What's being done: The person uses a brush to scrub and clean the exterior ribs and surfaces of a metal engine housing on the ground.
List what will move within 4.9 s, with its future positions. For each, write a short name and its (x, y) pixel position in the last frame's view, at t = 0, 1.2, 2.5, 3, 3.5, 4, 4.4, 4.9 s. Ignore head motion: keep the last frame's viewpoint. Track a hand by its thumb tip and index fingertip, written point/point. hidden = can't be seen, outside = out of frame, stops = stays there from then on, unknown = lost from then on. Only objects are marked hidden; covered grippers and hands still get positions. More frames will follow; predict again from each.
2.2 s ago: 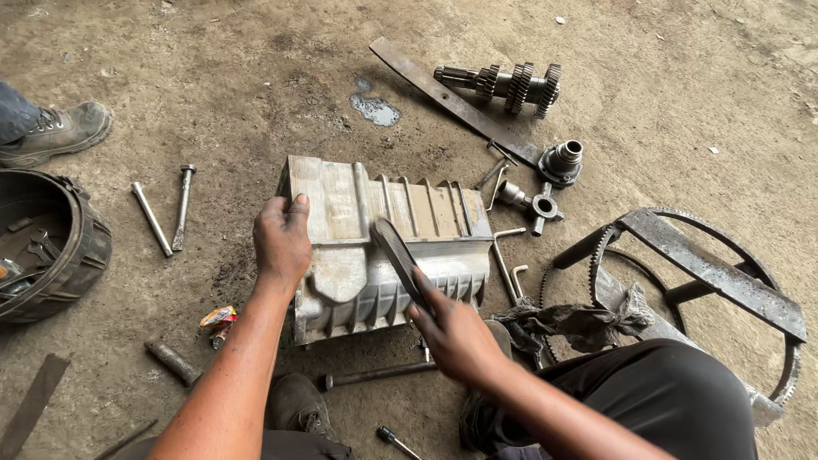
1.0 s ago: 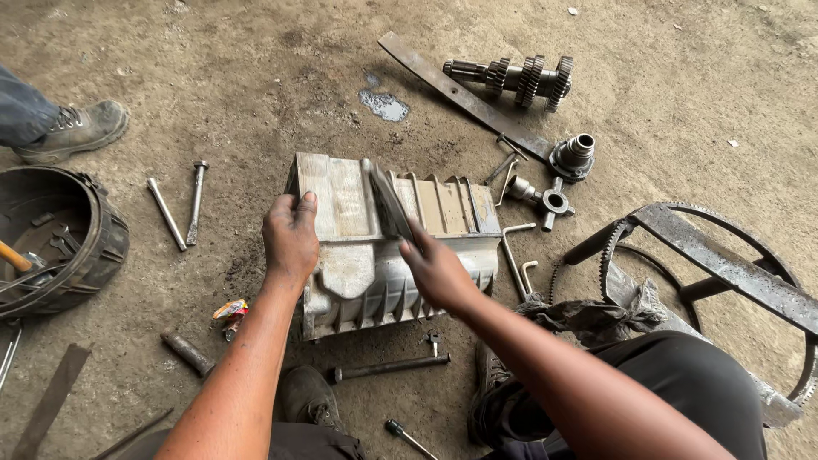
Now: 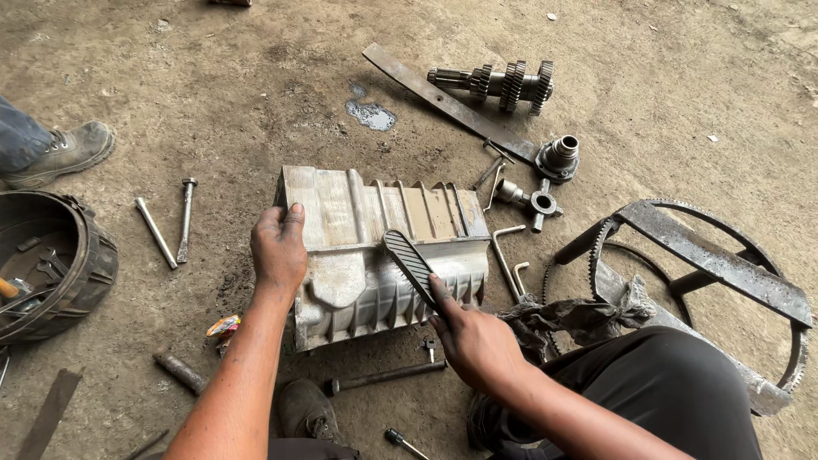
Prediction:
dark-handled wire brush: (414, 270) (429, 258) (405, 204) (423, 248) (435, 262) (434, 262) (414, 175) (423, 180)
right hand: (429, 311)/(433, 265) (442, 302)/(446, 260) (417, 242)/(426, 204) (441, 291)/(443, 245) (449, 306)/(452, 258) (441, 302)/(450, 257) (416, 205)/(428, 174) (424, 212)/(440, 179)

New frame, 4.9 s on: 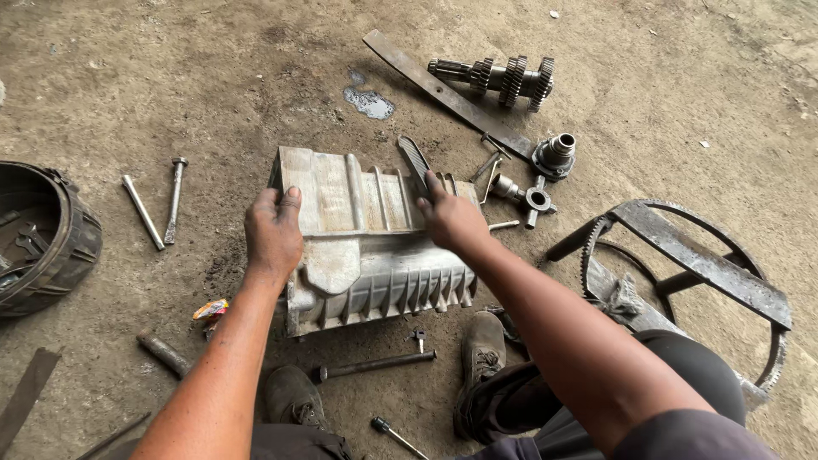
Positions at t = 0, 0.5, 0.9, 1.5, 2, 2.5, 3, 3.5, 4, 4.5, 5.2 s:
dark-handled wire brush: (418, 170) (414, 175) (436, 234) (434, 231) (439, 245) (428, 225) (416, 189) (415, 171) (415, 162) (418, 181) (418, 187)
right hand: (418, 203)/(435, 171) (417, 209)/(431, 180) (444, 275)/(458, 237) (442, 272)/(453, 232) (441, 283)/(454, 240) (434, 268)/(448, 227) (424, 226)/(436, 191) (414, 204)/(430, 173) (409, 189)/(426, 158) (419, 220)/(433, 187) (418, 220)/(435, 189)

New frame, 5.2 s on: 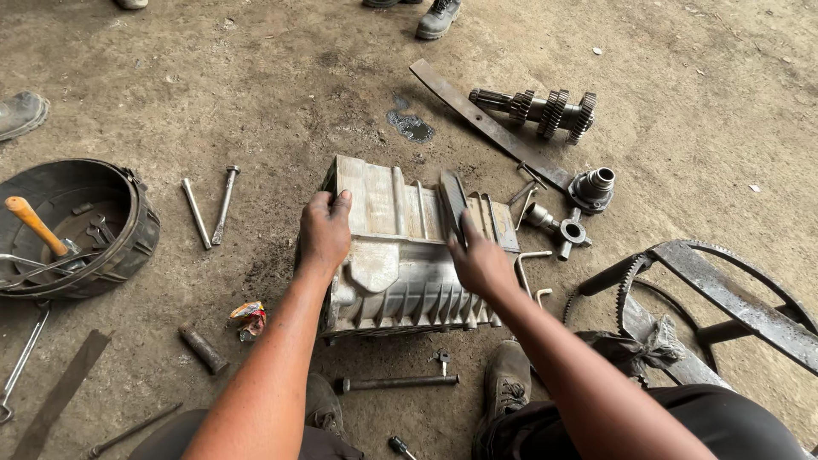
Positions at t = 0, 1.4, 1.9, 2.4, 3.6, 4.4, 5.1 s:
dark-handled wire brush: (456, 208) (458, 210) (464, 248) (469, 275) (480, 273) (465, 198) (471, 211)
right hand: (454, 241)/(473, 212) (457, 248)/(475, 217) (465, 284)/(481, 245) (465, 317)/(481, 269) (482, 309)/(494, 265) (462, 228)/(481, 195) (470, 241)/(488, 209)

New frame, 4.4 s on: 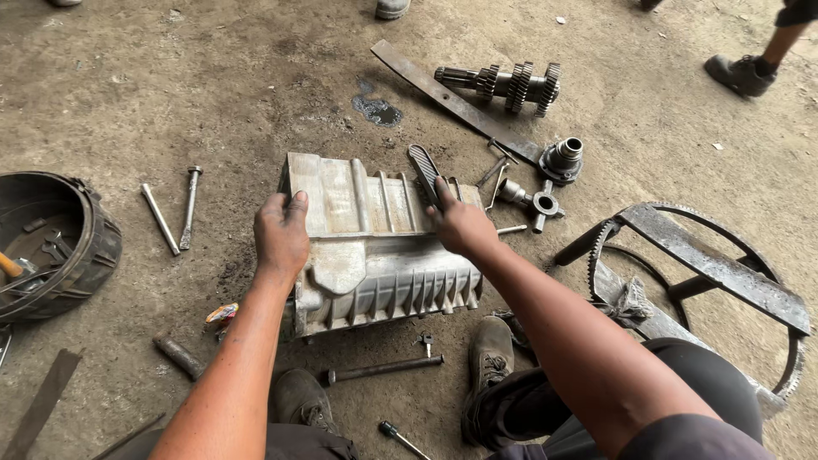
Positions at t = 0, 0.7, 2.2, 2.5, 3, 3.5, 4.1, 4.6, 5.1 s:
dark-handled wire brush: (429, 179) (437, 191) (449, 185) (459, 240) (444, 202) (442, 175) (442, 179) (437, 173) (435, 174)
left hand: (302, 191)/(302, 216) (303, 190)/(303, 211) (307, 192)/(302, 211) (303, 192)/(303, 212) (300, 188)/(302, 204) (296, 191)/(299, 206) (297, 195)/(297, 203) (309, 201)/(301, 198) (309, 199)/(302, 199)
right hand: (430, 210)/(446, 175) (438, 222)/(454, 188) (447, 211)/(462, 176) (466, 279)/(476, 236) (445, 240)/(461, 201) (437, 204)/(456, 168) (437, 210)/(455, 174) (431, 197)/(447, 165) (431, 195)/(447, 171)

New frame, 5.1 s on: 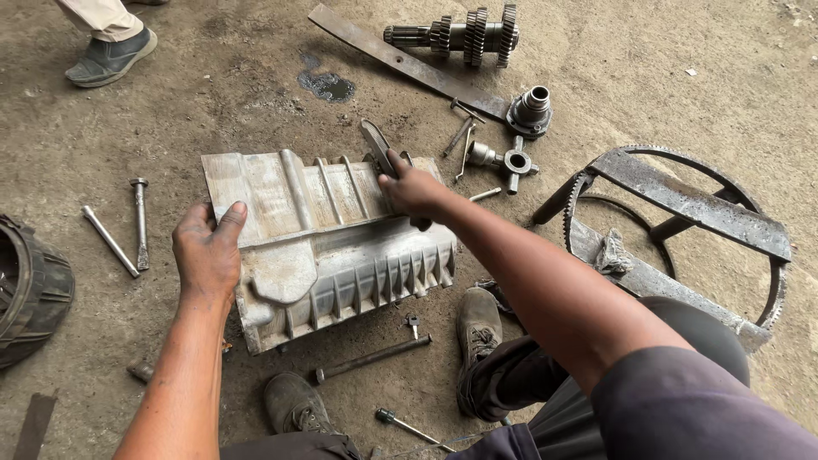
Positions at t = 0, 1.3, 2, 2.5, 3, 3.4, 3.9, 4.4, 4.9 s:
dark-handled wire brush: (383, 153) (393, 200) (422, 251) (395, 226) (378, 198) (356, 153) (353, 202) (377, 230) (389, 245)
right hand: (381, 178)/(396, 148) (398, 237)/(402, 180) (430, 291)/(431, 236) (403, 266)/(405, 215) (393, 233)/(391, 192) (354, 177)/(369, 146) (364, 236)/(376, 192) (389, 273)/(396, 219) (392, 289)/(403, 233)

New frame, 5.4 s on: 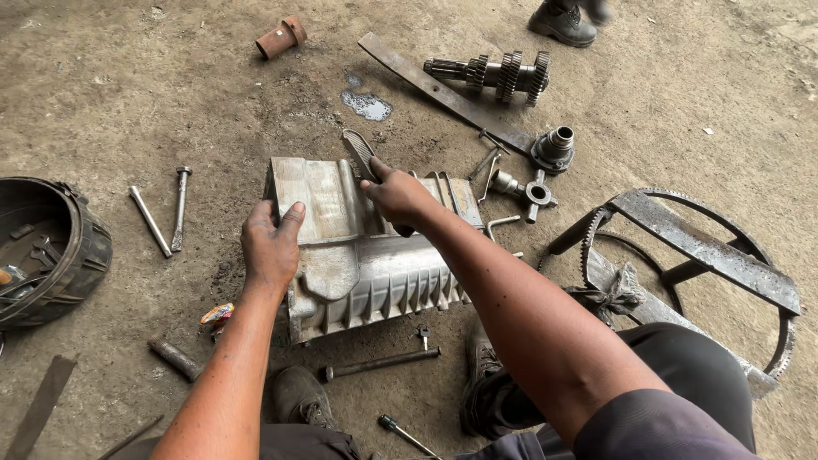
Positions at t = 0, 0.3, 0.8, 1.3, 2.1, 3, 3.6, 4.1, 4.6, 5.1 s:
dark-handled wire brush: (366, 161) (407, 255) (468, 224) (475, 202) (497, 183) (454, 215) (453, 184) (457, 215) (472, 251) (473, 248)
ribbed silver metal engine housing: (374, 244) (374, 235) (374, 241) (373, 237) (373, 264) (370, 261) (368, 257) (367, 262) (367, 256) (365, 253)
left hand: (300, 204)/(292, 205) (302, 194)/(299, 195) (301, 202)/(277, 191) (311, 187)/(271, 194) (299, 229)/(264, 236) (325, 212)/(253, 171) (322, 210)/(257, 172) (319, 212)/(257, 175) (319, 206)/(258, 169) (317, 205)/(259, 168)
right hand: (363, 183)/(379, 153) (414, 295)/(422, 244) (468, 261)/(485, 222) (468, 239)/(496, 203) (485, 214)/(505, 195) (463, 248)/(467, 215) (455, 214)/(463, 185) (463, 246)/(469, 214) (476, 280)/(480, 244) (481, 276)/(482, 237)

